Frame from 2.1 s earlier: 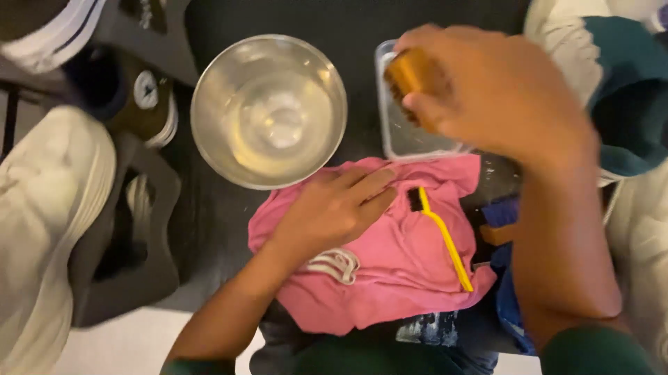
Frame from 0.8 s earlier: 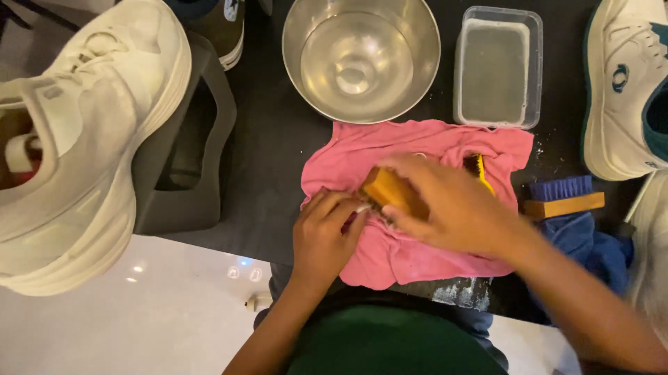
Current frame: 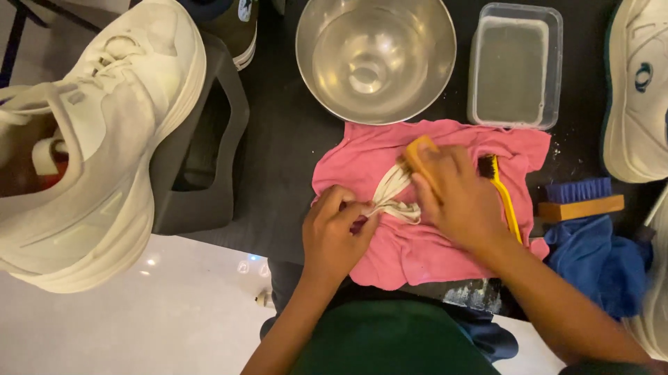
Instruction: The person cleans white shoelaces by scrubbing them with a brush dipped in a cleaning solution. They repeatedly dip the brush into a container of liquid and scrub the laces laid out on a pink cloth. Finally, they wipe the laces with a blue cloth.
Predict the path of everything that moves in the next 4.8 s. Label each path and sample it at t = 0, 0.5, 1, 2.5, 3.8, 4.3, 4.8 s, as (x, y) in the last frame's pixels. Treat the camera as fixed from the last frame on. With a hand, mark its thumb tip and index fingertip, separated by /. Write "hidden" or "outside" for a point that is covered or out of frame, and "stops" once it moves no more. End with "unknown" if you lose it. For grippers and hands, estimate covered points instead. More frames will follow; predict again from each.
wooden brush with brown bristles: (426, 165) (404, 187) (393, 210) (420, 180) (414, 169) (392, 203) (435, 158)
white shoelace: (392, 198) (386, 203) (406, 177) (388, 209) (387, 211) (387, 217) (392, 208)
right hand: (414, 179)/(425, 152) (398, 216)/(382, 187) (381, 224)/(375, 194) (414, 187)/(421, 163) (402, 189)/(402, 161) (392, 223)/(388, 200) (429, 178)/(432, 153)

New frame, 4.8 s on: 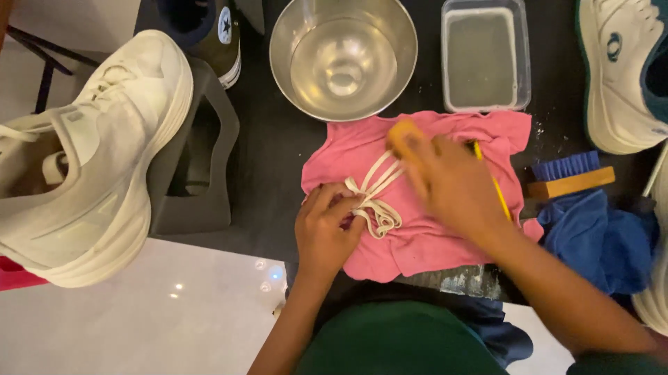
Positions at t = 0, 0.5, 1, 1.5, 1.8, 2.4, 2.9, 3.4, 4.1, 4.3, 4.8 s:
wooden brush with brown bristles: (410, 148) (391, 165) (377, 198) (381, 175) (368, 199) (367, 200) (384, 171) (413, 144) (453, 140) (411, 168) (468, 119)
white shoelace: (376, 200) (374, 206) (369, 212) (371, 205) (368, 213) (364, 215) (366, 206) (368, 206) (371, 205) (375, 212) (377, 195)
left hand: (358, 212)/(362, 204) (360, 212)/(359, 208) (358, 210)/(358, 206) (358, 212)/(358, 208) (357, 216)/(356, 210) (355, 216)/(352, 212) (354, 209)/(353, 210) (354, 212)/(350, 213) (343, 211)/(360, 221) (368, 211)/(386, 203) (342, 205)/(332, 220)
right hand: (406, 167)/(408, 143) (381, 186)/(379, 161) (372, 220)/(364, 192) (399, 176)/(396, 146) (365, 216)/(355, 192) (359, 217)/(348, 189) (377, 197)/(373, 171) (403, 166)/(406, 137) (463, 152)/(470, 97) (429, 170)/(402, 146) (482, 118)/(480, 103)

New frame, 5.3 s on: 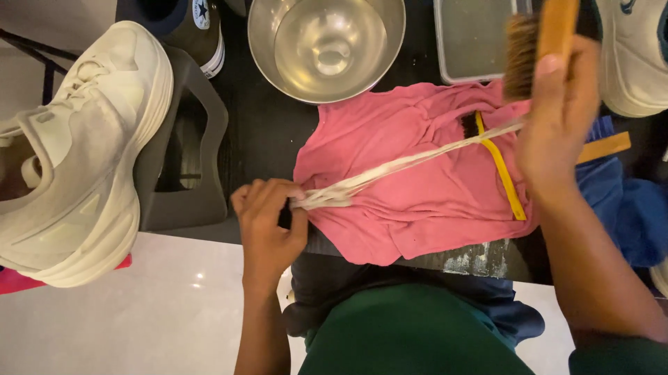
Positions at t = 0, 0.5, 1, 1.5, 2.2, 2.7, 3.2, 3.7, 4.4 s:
wooden brush with brown bristles: (543, 50) (482, 82) (474, 91) (482, 92) (392, 195) (418, 171) (390, 194) (416, 183) (396, 203)
white shoelace: (381, 172) (383, 177) (401, 172) (386, 180) (298, 200) stops
left hand: (292, 209)/(304, 205) (321, 178)/(310, 186) (388, 199)/(402, 168) (357, 194)/(353, 203) (369, 198)/(369, 200) (369, 199)/(368, 202) (365, 202)/(362, 208) stops
right hand: (555, 58)/(544, 61) (493, 85)/(487, 79) (489, 97)/(469, 94) (503, 104)/(482, 74) (385, 209)/(389, 180) (409, 184)/(421, 167) (376, 207)/(382, 188) (409, 194)/(420, 177) (388, 220)/(387, 196)

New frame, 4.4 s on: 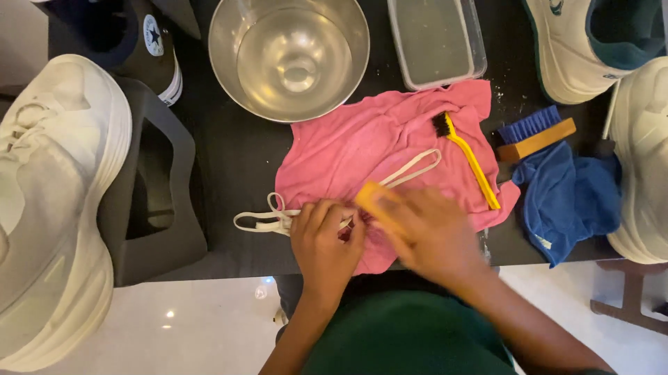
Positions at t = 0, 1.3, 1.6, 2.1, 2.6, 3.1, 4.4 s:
wooden brush with brown bristles: (383, 209) (389, 215) (465, 156) (468, 167) (440, 177) (440, 189) (423, 167)
white shoelace: (282, 219) (283, 226) (365, 206) (365, 208) (364, 206) (370, 204) (358, 213)
right hand: (377, 227)/(373, 203) (380, 226)/(382, 208) (450, 165)/(466, 148) (453, 172)/(469, 157) (422, 187)/(424, 176) (429, 200)/(423, 189) (419, 184)/(414, 154)

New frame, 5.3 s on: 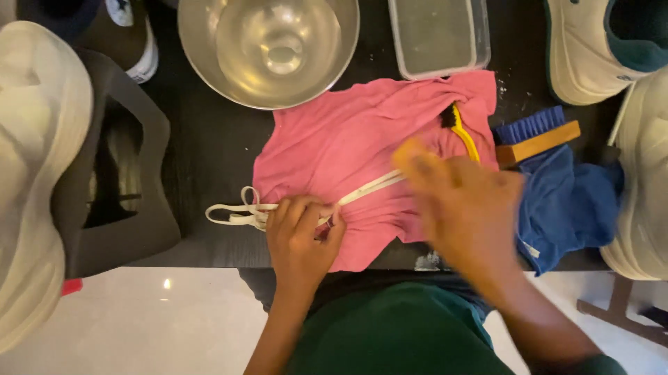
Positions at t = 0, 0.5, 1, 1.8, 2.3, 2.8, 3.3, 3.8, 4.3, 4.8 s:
wooden brush with brown bristles: (420, 167) (493, 162) (523, 173) (521, 179) (505, 187) (379, 219) (479, 177) (515, 156) (356, 81) (244, 54)
white shoelace: (348, 198) (350, 198) (303, 223) (298, 222) (285, 238) (259, 253) (300, 251) (362, 214) (341, 186) (334, 175)
left hand: (333, 205)/(329, 217) (342, 212)/(343, 211) (392, 189)/(393, 187) (394, 182)/(399, 172) (382, 179)/(386, 178) (315, 224)/(338, 229) outside (201, 221)/(193, 234) (283, 155)/(258, 110) (282, 162)/(251, 115)
right hand: (418, 185)/(404, 152) (481, 173)/(512, 145) (516, 186)/(556, 156) (514, 189)/(553, 158) (526, 204)/(491, 161) (388, 192)/(370, 209) (506, 187)/(477, 190) (539, 171)/(538, 121) (331, 109)/(362, 43) (255, 78)/(247, 39)

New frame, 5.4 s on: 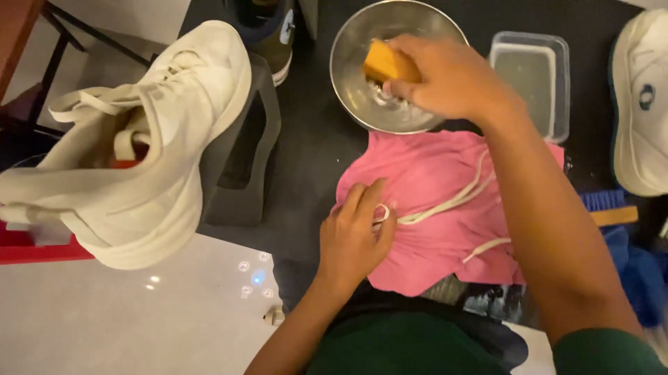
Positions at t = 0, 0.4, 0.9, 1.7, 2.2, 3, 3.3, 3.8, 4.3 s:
wooden brush with brown bristles: (390, 67) (465, 133) (439, 190) (447, 205) (478, 195) (448, 219) (488, 187) (486, 190) (475, 201)
white shoelace: (447, 205) (436, 213) (418, 217) (416, 216) (436, 206) (465, 192) (442, 197) (441, 197) (435, 200)
left hand: (387, 209)/(384, 184) (386, 234)/(387, 234) (383, 230)/(389, 230) (381, 227)/(388, 230) (386, 231)/(390, 231) (384, 230)/(377, 239) stops
right hand: (390, 88)/(387, 52) (455, 143)/(468, 97) (432, 205)/(433, 184) (441, 221)/(431, 201) (463, 202)/(467, 179) (440, 228)/(428, 205) (479, 202)/(487, 172) (486, 209)/(479, 180) (464, 205)/(455, 183)

